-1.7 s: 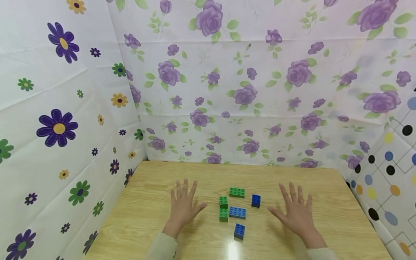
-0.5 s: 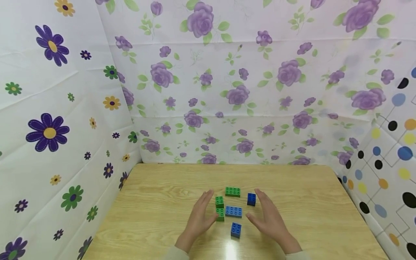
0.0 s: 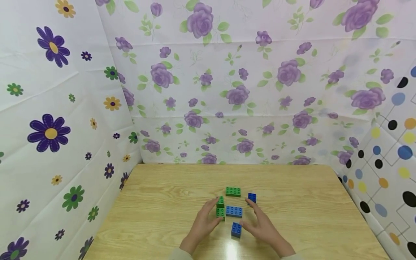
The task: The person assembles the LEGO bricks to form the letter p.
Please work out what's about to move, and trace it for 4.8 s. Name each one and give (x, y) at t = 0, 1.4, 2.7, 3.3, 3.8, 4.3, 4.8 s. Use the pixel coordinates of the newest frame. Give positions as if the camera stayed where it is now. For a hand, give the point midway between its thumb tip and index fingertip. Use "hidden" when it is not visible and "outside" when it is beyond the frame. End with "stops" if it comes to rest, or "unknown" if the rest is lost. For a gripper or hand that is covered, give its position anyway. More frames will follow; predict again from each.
right hand: (239, 207) (234, 223) (234, 222) (232, 218) stops

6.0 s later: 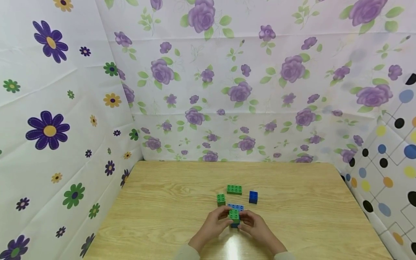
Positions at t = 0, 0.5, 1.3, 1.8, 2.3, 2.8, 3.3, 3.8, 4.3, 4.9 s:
right hand: (234, 217) (234, 217) (234, 217) (234, 217) (233, 217) (233, 217) (234, 217) (239, 210) (238, 203) (236, 204)

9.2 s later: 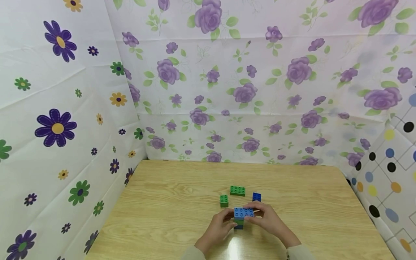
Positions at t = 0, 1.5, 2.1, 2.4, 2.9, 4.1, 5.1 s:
right hand: (241, 210) (235, 209) (235, 210) (236, 210) (236, 211) (240, 198) (231, 193)

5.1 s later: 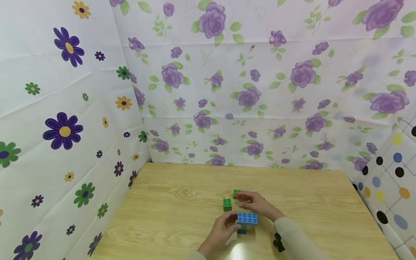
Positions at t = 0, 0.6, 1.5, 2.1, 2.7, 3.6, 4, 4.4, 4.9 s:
small green square brick: (228, 204) (228, 204) (228, 204) (230, 203) (234, 201) (241, 200) (243, 203) (245, 208) (245, 213)
right hand: (235, 197) (228, 199) (227, 200) (229, 197) (234, 196) (242, 194) (244, 196) (246, 202) (246, 206)

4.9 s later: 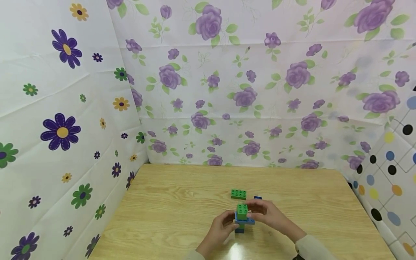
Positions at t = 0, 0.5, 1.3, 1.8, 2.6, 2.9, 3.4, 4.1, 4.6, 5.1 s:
right hand: (243, 205) (242, 207) (240, 207) (240, 208) (240, 208) (240, 208) (239, 208) (240, 207) (245, 200) (254, 191)

